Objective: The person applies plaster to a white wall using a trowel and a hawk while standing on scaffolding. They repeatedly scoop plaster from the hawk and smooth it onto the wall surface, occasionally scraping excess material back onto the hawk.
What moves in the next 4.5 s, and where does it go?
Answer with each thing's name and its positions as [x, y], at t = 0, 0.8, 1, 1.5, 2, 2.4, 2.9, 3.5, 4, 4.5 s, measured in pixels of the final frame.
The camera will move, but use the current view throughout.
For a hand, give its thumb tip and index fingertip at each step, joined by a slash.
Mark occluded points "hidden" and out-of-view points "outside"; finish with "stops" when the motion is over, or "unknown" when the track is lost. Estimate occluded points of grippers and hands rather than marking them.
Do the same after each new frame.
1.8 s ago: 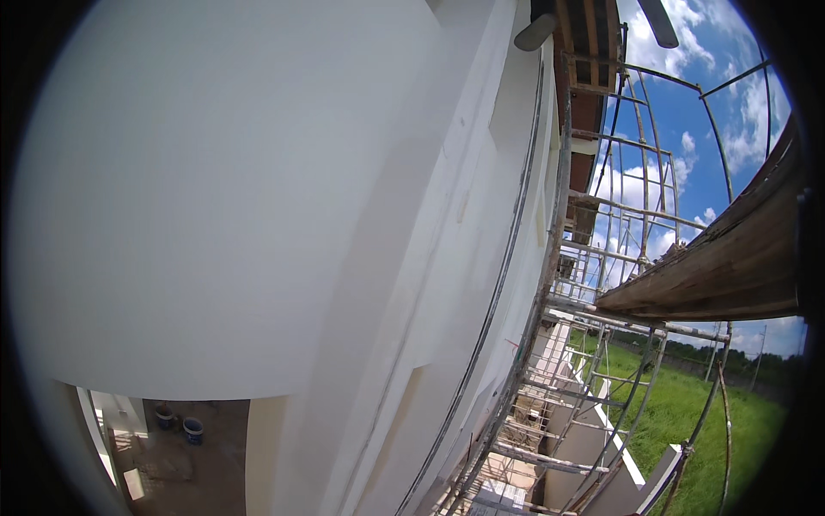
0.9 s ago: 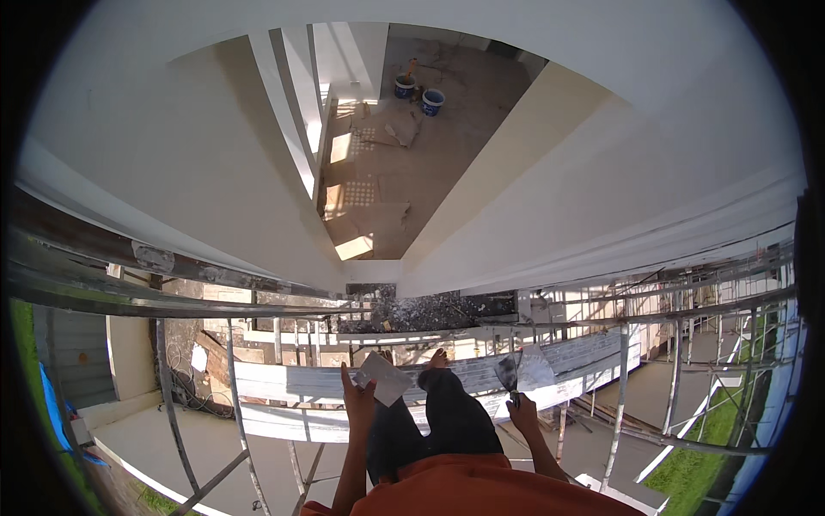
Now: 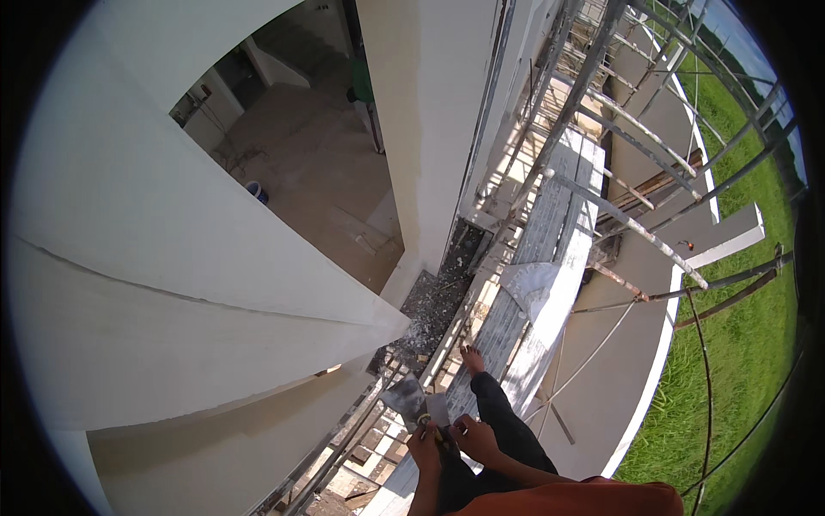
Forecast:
putty knife with black and yellow handle: [409, 402] [449, 341] [457, 336] [476, 331] [436, 369] [463, 335] [467, 362] [497, 322] [461, 339] [487, 301]
rectangular steel scraper blade: [437, 409] [481, 348] [484, 348] [517, 344] [555, 263] [634, 123] [630, 120] stops
left hand: [433, 424]/[437, 426] [465, 371]/[465, 377] [466, 362]/[470, 366] [477, 356]/[471, 360] [438, 388]/[427, 399] [475, 356]/[467, 367] [484, 383]/[475, 389] [516, 341]/[507, 354] [483, 363]/[473, 371] [507, 323]/[496, 337]
right hand: [454, 432]/[460, 425] [487, 367]/[486, 378] [491, 366]/[493, 377] [518, 360]/[512, 369] [568, 283]/[567, 275] [640, 137]/[641, 136] [632, 131]/[633, 138] stops

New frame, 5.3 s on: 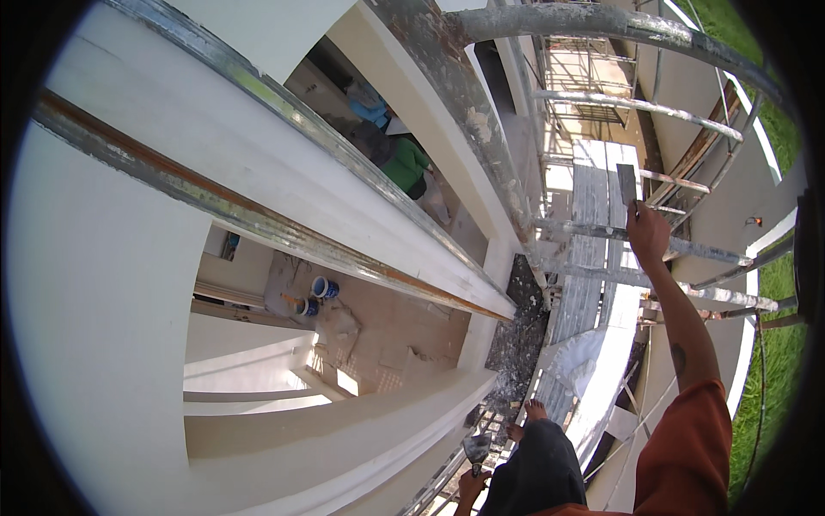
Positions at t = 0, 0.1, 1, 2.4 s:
putty knife with black and yellow handle: [477, 450] [472, 451] [477, 432] [494, 402]
rectangular steel scraper blade: [627, 184] [629, 185] [628, 185] [630, 203]
left hand: [491, 473]/[484, 480] [486, 474]/[477, 480] [490, 457]/[481, 466] [507, 428]/[498, 432]
right hand: [633, 205]/[637, 209] [634, 204]/[638, 210] [635, 204]/[639, 214] [634, 221]/[639, 228]

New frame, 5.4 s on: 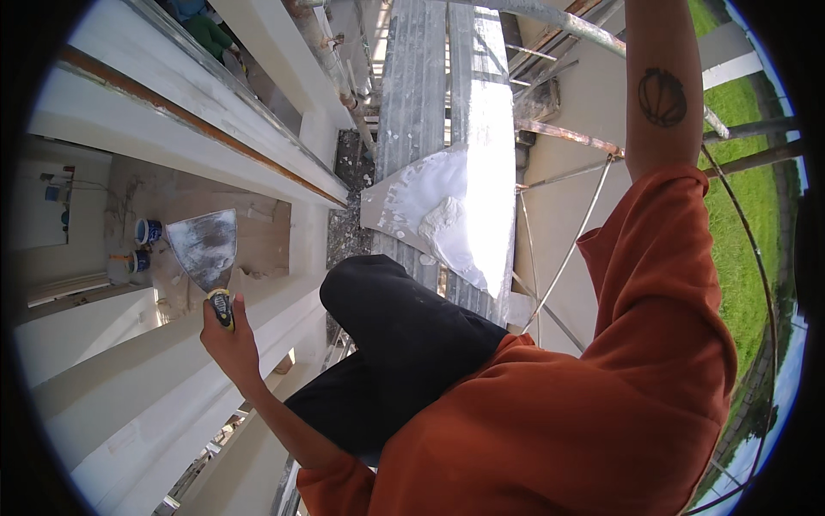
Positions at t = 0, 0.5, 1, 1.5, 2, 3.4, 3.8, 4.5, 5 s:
putty knife with black and yellow handle: [209, 258] [217, 252] [224, 241] [223, 247] [231, 252] [403, 231] [398, 232] [368, 237] [228, 264]
rectangular steel scraper blade: hidden [497, 205] [465, 242] [479, 255] [482, 265] [490, 191] [453, 253] [428, 202] [470, 223]
left hand: [235, 294]/[225, 302] [239, 298]/[224, 307] [243, 292]/[229, 298] [241, 293]/[228, 301] [248, 300]/[234, 307] [373, 261]/[381, 283] [379, 260]/[384, 281] [344, 269]/[348, 287] [247, 292]/[265, 292]

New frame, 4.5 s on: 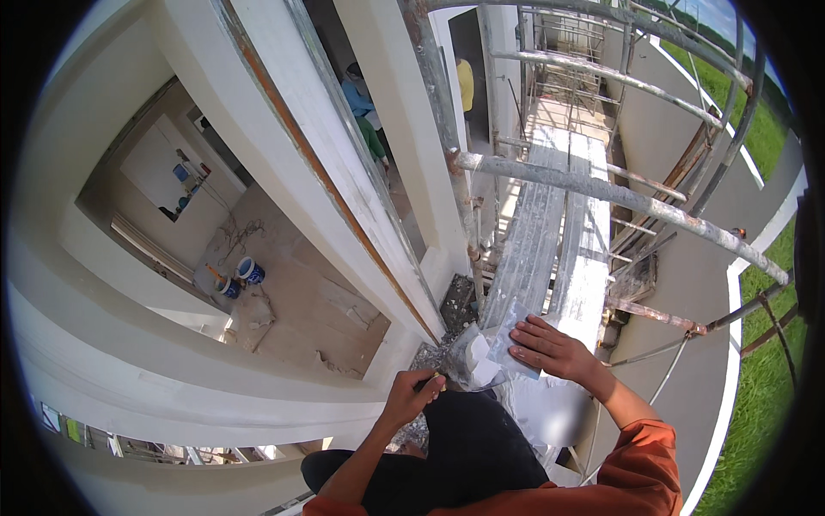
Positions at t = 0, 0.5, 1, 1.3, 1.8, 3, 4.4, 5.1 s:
putty knife with black and yellow handle: [467, 362] [360, 336] [367, 340] [379, 340] [394, 341] [430, 331] [376, 332] [372, 326]
rectangular steel scraper blade: [518, 350] [545, 384] [543, 406] [539, 428] [543, 427] [494, 285] [395, 341] [414, 336]
left hand: [441, 378]/[436, 393] [365, 360]/[375, 368] [364, 361]/[374, 369] [374, 360]/[384, 376] [386, 361]/[394, 377] [412, 358]/[414, 376] [376, 369]/[382, 383] [365, 360]/[384, 373]
right hand: [536, 356]/[513, 347] [550, 398]/[539, 385] [541, 417]/[535, 406] [540, 438]/[532, 428] [548, 430]/[536, 425] [505, 299]/[502, 289] [425, 360]/[398, 360] [424, 323]/[394, 317]

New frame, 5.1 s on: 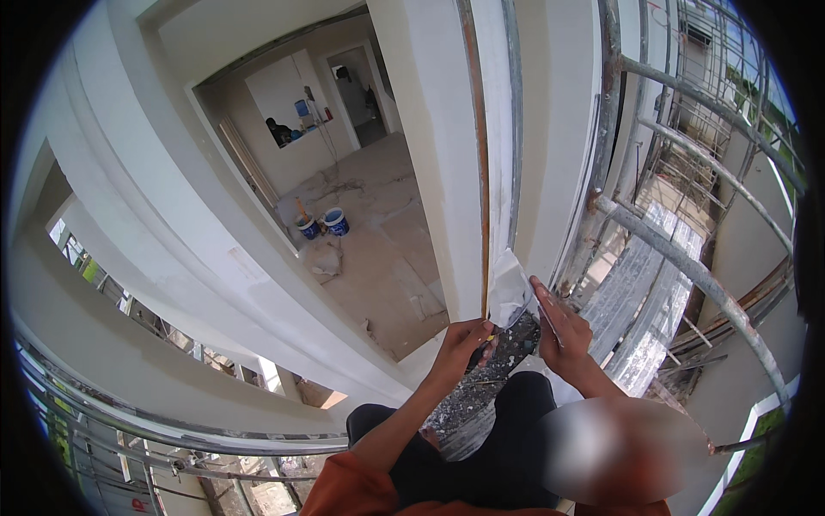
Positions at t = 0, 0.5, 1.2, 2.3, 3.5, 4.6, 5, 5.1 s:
putty knife with black and yellow handle: [505, 297] [518, 297] [500, 287] [485, 279] [457, 272] [435, 276] [428, 274] [438, 274]
rectangular steel scraper blade: [547, 313] [567, 276] [564, 278] [513, 345] [493, 351] [472, 359] [466, 360] [473, 358]
left hand: [487, 323]/[492, 342] [500, 316]/[501, 332] [481, 312]/[483, 331] [471, 313]/[474, 325] [447, 304]/[453, 316] [430, 308]/[436, 319] [423, 311]/[429, 321] [430, 309]/[436, 319]
right hand: [555, 308]/[543, 290] [569, 287]/[567, 284] [561, 295]/[562, 291] [515, 357]/[515, 354] [496, 359]/[495, 361] [478, 368]/[476, 368] stops

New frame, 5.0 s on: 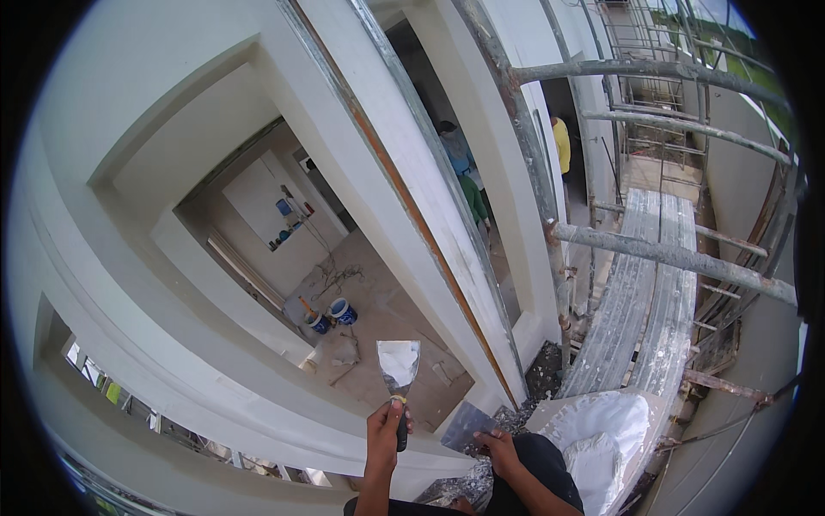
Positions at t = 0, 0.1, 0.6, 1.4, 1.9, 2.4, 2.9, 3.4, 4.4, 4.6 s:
putty knife with black and yellow handle: [398, 368] [409, 365] [418, 362] [431, 347] [461, 344] [475, 338] [544, 305] [549, 291] [562, 258] [731, 448]
rectangular steel scraper blade: [469, 430] [477, 426] [472, 421] [519, 403] [559, 384] [642, 443] outside [702, 509] [719, 470] hidden
left hand: [399, 403]/[411, 409] [407, 399]/[418, 405] [416, 395]/[422, 407] [427, 386]/[433, 381] [466, 388]/[474, 387] [458, 438]/[480, 441] [525, 513]/[544, 497] [636, 373]/[626, 382] outside/[615, 473] unknown
right hand: [478, 435]/[480, 436] [484, 432]/[486, 432] [480, 435]/[483, 433] [483, 424]/[483, 421] [565, 406]/[564, 405] [657, 463]/[650, 469] unknown

